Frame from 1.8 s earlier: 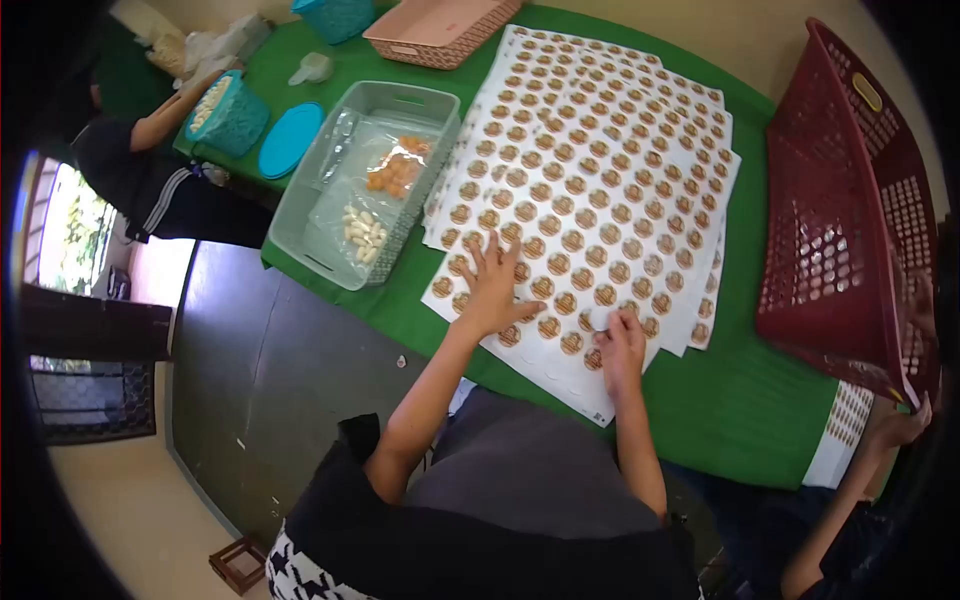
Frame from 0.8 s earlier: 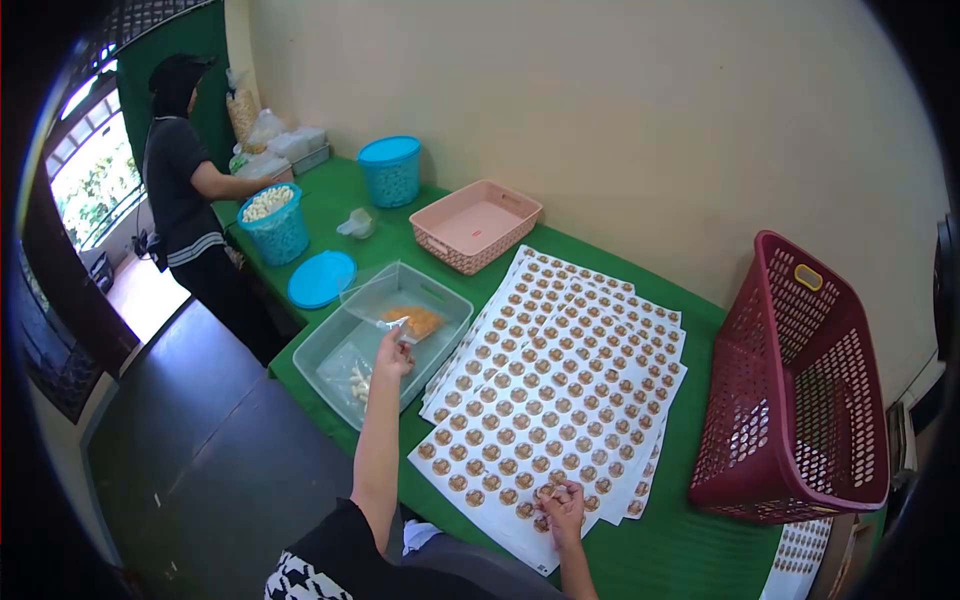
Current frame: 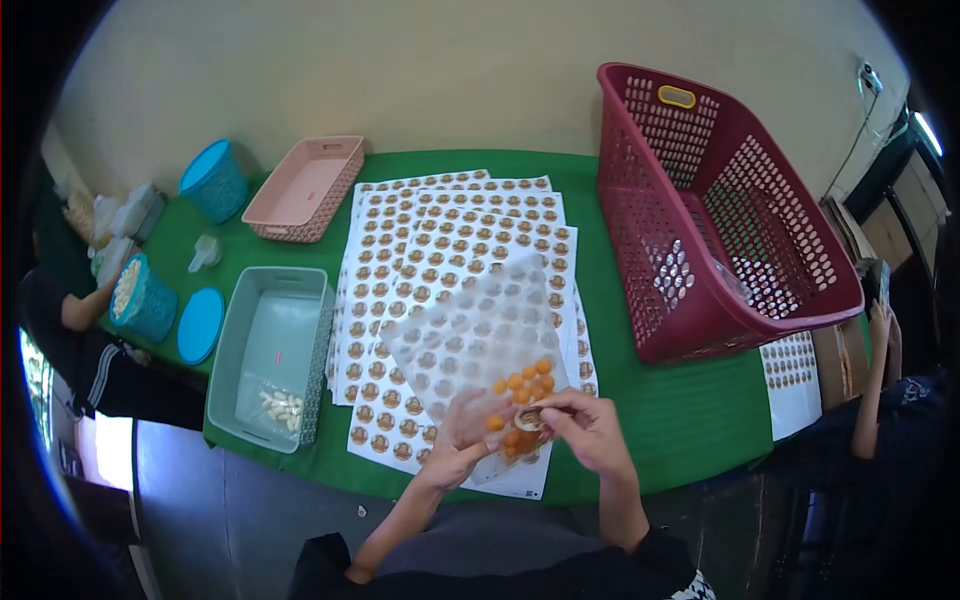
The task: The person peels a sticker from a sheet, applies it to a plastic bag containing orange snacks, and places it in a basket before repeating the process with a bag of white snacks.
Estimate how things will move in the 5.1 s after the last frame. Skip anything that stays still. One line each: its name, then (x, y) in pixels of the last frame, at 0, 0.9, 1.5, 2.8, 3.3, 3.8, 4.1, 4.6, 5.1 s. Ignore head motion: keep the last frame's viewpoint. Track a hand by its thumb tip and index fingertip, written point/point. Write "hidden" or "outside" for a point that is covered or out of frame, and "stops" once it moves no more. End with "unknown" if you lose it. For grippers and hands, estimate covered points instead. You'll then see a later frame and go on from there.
clear zip bag of orange snacks: (483, 352) (459, 361) (461, 364) (467, 359) (471, 370) (472, 378) (484, 380) (472, 376) (458, 378)
round brown logo sticker: (530, 418) (584, 419) (601, 407) (503, 407) (504, 413) (487, 390) (500, 406) (493, 401) (480, 401)
left hand: (496, 444)/(487, 398) (432, 418)/(429, 377) (450, 439)/(455, 405) (499, 458)/(488, 406) (496, 453)/(496, 411) (479, 447)/(475, 404) (483, 461)/(484, 409) (479, 459)/(482, 406) (470, 457)/(469, 407)
right hand: (547, 414)/(538, 405) (590, 422)/(587, 416) (609, 412)/(609, 407) (533, 423)/(516, 414) (537, 423)/(518, 418) (533, 424)/(535, 393) (497, 447)/(492, 408) (499, 441)/(496, 397) (487, 428)/(484, 390)

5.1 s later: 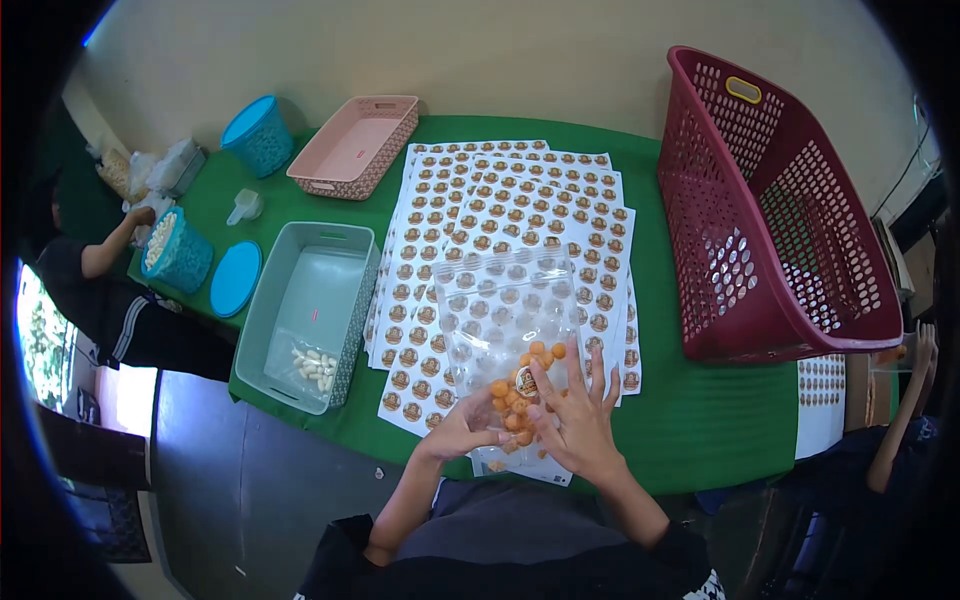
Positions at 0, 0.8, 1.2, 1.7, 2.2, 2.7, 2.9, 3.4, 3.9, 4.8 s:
clear zip bag of orange snacks: (507, 354) (510, 347) (525, 346) (519, 331) (532, 354) (522, 347) (561, 391) (554, 424) (551, 431) (548, 435)
round brown logo sticker: (528, 381) (526, 378) (544, 377) (540, 370) (548, 382) (535, 387) (560, 425) (556, 438) stops
left hand: (509, 439)/(515, 385) (513, 434)/(519, 378) (523, 429)/(528, 377) (521, 426)/(524, 373) (523, 437)/(531, 381) (514, 439)/(525, 376) (522, 467)/(549, 412) (500, 391)/(510, 387) (539, 363)/(543, 358) (526, 367)/(540, 372)

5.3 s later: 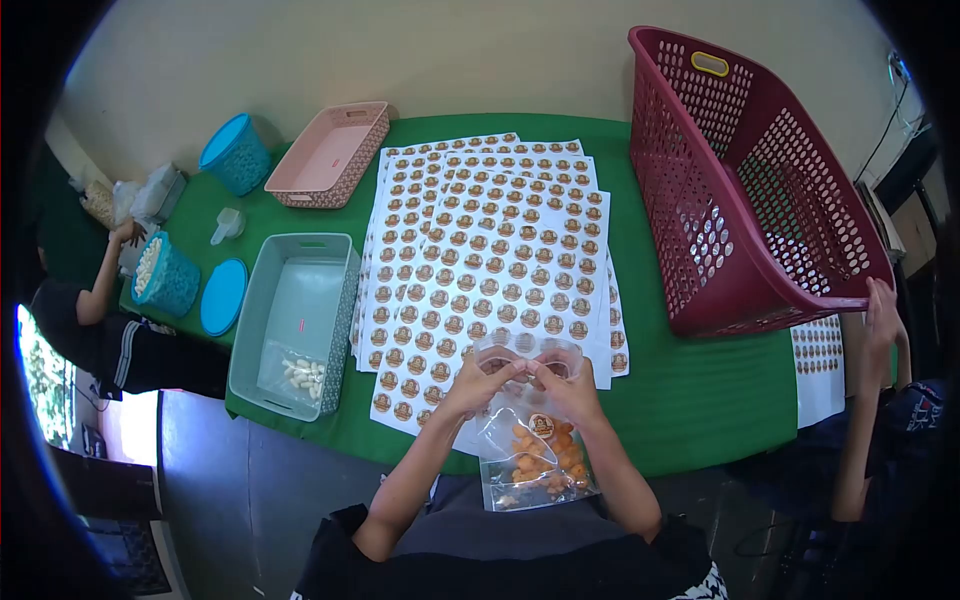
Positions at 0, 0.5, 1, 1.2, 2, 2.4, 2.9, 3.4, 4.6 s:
clear zip bag of orange snacks: (534, 423) (533, 428) (534, 419) (541, 405) (546, 445) (530, 427) (519, 419) (528, 421) (521, 394)
left hand: (521, 362)/(523, 365) (501, 367)/(499, 369) (485, 354)/(493, 357) (488, 351)/(483, 334) (525, 511)/(565, 437) (532, 412)/(536, 389) (522, 407)/(516, 400) (476, 411)/(429, 422) (480, 401)/(487, 384)
right hand: (531, 365)/(534, 365) (551, 367)/(553, 370) (586, 382)/(568, 379) (592, 370)/(579, 374) (584, 453)/(544, 419) (565, 411)/(552, 387) (563, 413)/(574, 407) (605, 435)/(609, 427) (588, 399)/(582, 394)

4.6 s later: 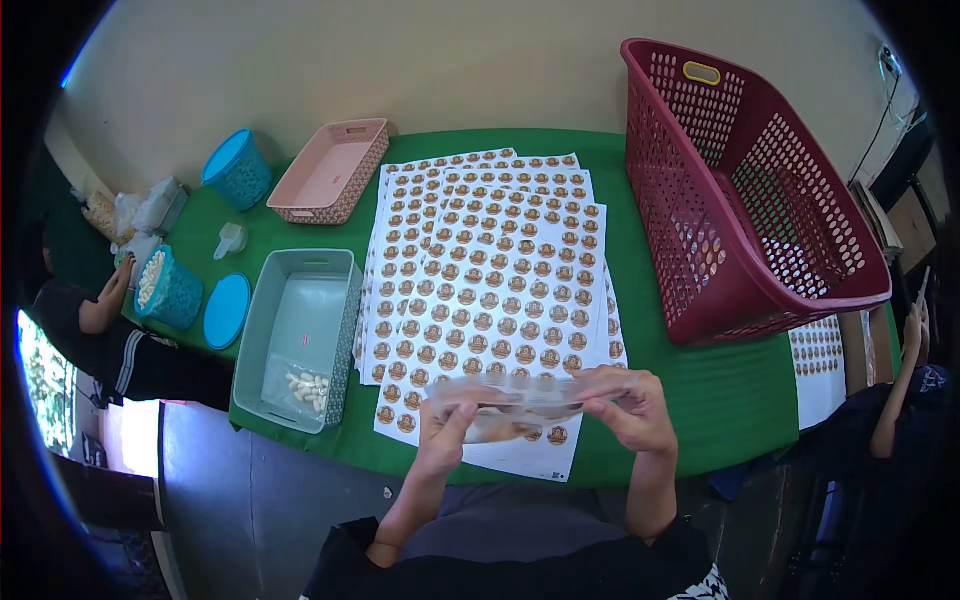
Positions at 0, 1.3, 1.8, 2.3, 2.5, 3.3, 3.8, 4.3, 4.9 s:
clear zip bag of orange snacks: (522, 405) (722, 212) (706, 250) stops
small clear zip bag of white snacks: (303, 387) (303, 387) (303, 387) (290, 389) (295, 374) (526, 368) (401, 340) (410, 342) (417, 347)
white sheet of round stickers: (499, 327) (499, 327) (499, 327) (499, 327) (499, 327) (499, 327) (508, 325) (529, 303) (522, 303)
left hand: (481, 411)/(488, 394) (400, 364)/(406, 349) (394, 362)/(387, 349) (321, 372)/(284, 371) (330, 377)/(292, 363) (520, 409)/(484, 359) (404, 370)/(398, 349) (415, 370)/(409, 346) (427, 375)/(421, 352)
right hand: (586, 407)/(580, 401) (845, 263)/(835, 203) (859, 227)/(851, 218) (753, 373)/(746, 349) (706, 385)/(699, 366) (541, 414)/(537, 389) (534, 435)/(528, 408) (552, 411)/(556, 406) (547, 405)/(550, 400)

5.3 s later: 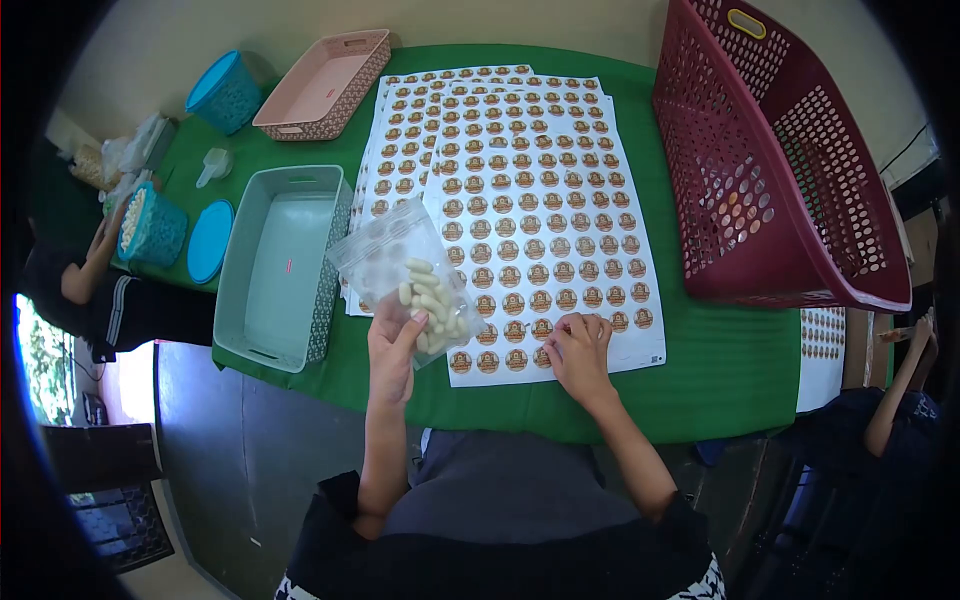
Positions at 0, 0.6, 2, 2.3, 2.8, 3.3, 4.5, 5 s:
small clear zip bag of white snacks: (408, 282) (442, 291) (527, 344) (532, 345) (549, 358) (534, 343) (537, 340) (532, 358)
round brown logo sticker: (559, 351) (549, 395) (523, 366) (533, 369) (547, 388) (537, 364) (529, 355) (531, 376)
left hand: (423, 313)/(415, 287) (447, 318)/(441, 294) (529, 375)/(517, 338) (535, 380)/(526, 342) (546, 405)/(541, 360) (537, 372)/(529, 344) (532, 357)/(527, 345) (520, 374)/(513, 355)
right hand: (551, 347)/(555, 343) (561, 388)/(563, 376) (539, 361)/(551, 340) (546, 353)/(565, 330) (535, 390)/(532, 357) (545, 361)/(529, 356) (545, 355)/(540, 354) (530, 390)/(532, 361)

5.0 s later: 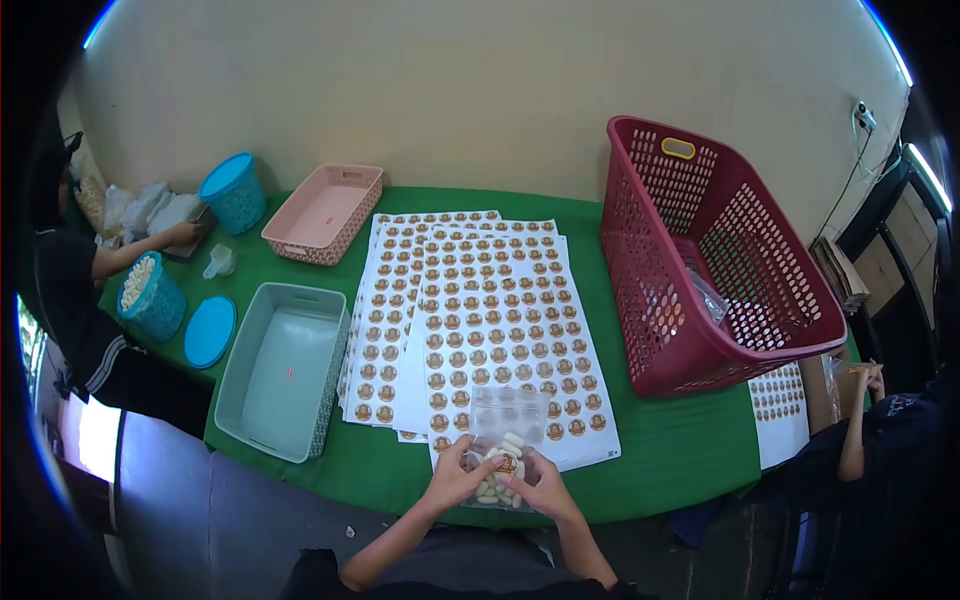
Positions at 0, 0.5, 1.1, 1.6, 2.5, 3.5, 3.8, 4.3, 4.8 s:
small clear zip bag of white snacks: (506, 447) (566, 440) (633, 487) (564, 488) (492, 474) (554, 442) (553, 439) (545, 408) (550, 452)
round brown logo sticker: (506, 463) (568, 461) (636, 500) (567, 497) (491, 490) (554, 462) (554, 457) (554, 462) (555, 468)
left hand: (497, 463)/(490, 450) (566, 466)/(558, 441) (625, 451)/(624, 457) (549, 453)/(556, 445) (466, 441)/(473, 438) (541, 430)/(542, 428) (541, 422)/(543, 422) (552, 423)/(534, 385) (541, 419)/(543, 413)
right hand: (506, 472)/(505, 452) (574, 459)/(566, 447) (646, 456)/(628, 444) (565, 449)/(558, 446) (515, 457)/(508, 453) (562, 432)/(553, 423) (577, 418)/(559, 419) (572, 429)/(547, 401) (564, 411)/(556, 423)

